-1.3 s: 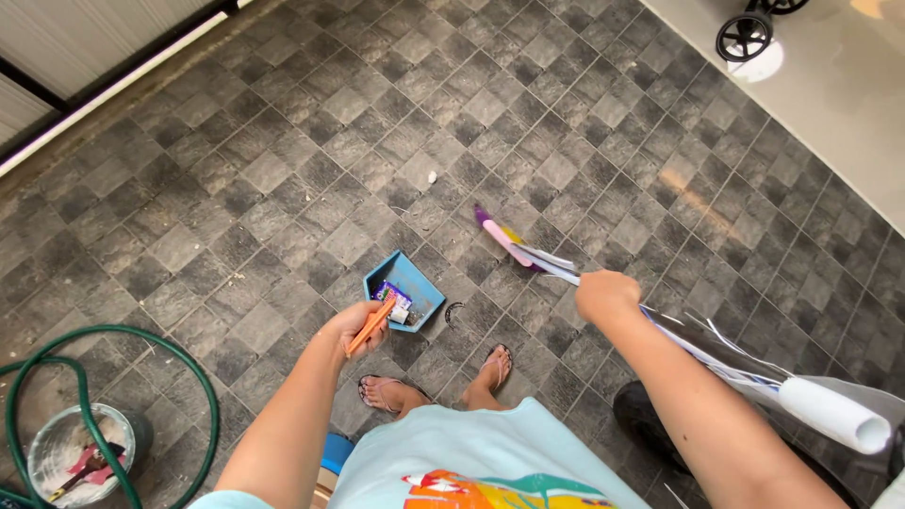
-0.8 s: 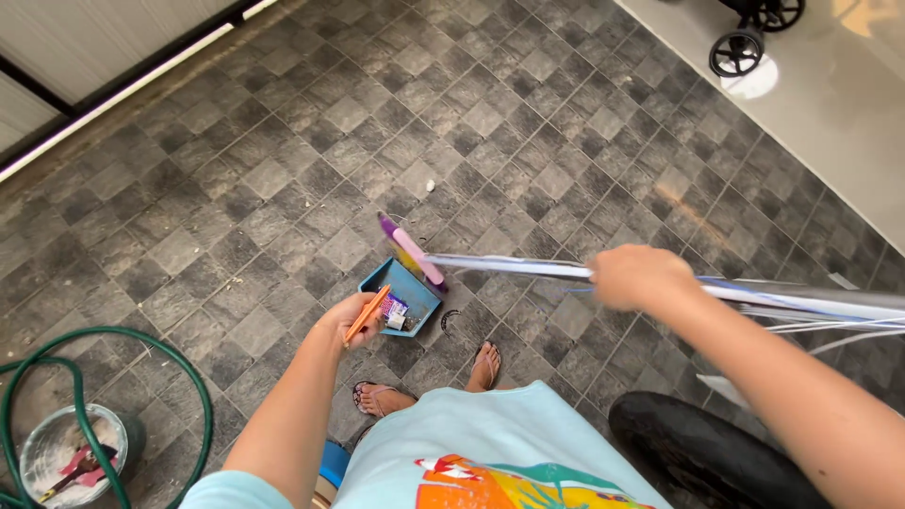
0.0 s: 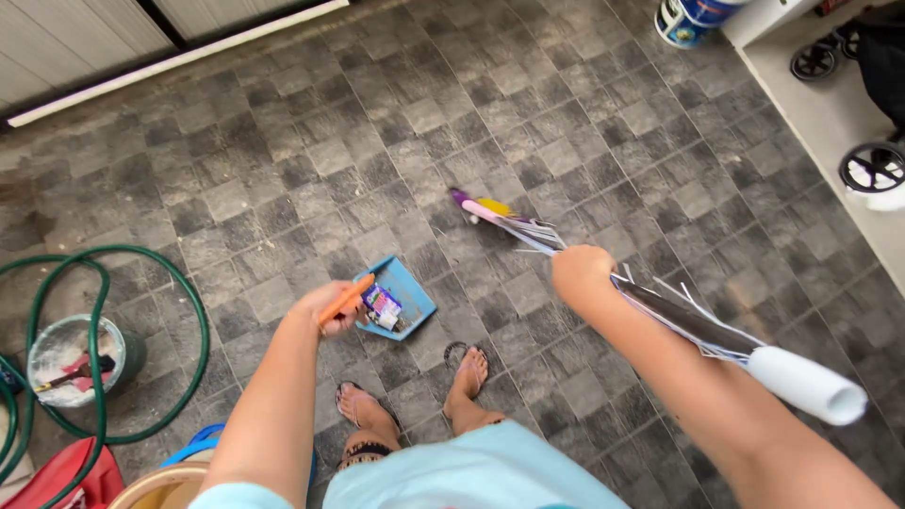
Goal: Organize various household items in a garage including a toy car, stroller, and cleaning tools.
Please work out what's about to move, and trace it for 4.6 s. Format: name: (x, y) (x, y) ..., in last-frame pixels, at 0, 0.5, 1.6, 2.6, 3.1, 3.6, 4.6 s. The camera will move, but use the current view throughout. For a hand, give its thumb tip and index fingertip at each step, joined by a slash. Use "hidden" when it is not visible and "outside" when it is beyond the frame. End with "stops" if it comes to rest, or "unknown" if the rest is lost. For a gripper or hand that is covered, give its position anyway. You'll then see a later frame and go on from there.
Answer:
broom with pink and purple head: (542, 240) (557, 294) (572, 369) (528, 306) (521, 158) (481, 249) (406, 333)
blue dustpan with orange handle: (392, 300) (391, 313) (339, 339) (320, 332) (333, 317) (351, 328) (318, 367)
left hand: (359, 284)/(364, 291) (362, 288)/(362, 297) (303, 322)/(305, 351) (269, 310)/(289, 354) (296, 317)/(303, 327) (307, 307)/(311, 316) (262, 338)/(260, 339)
right hand: (568, 273)/(571, 271) (597, 313)/(588, 296) (636, 409)/(642, 395) (571, 321)/(564, 305) (552, 187)/(557, 181) (532, 244)/(527, 238) (462, 348)/(464, 333)

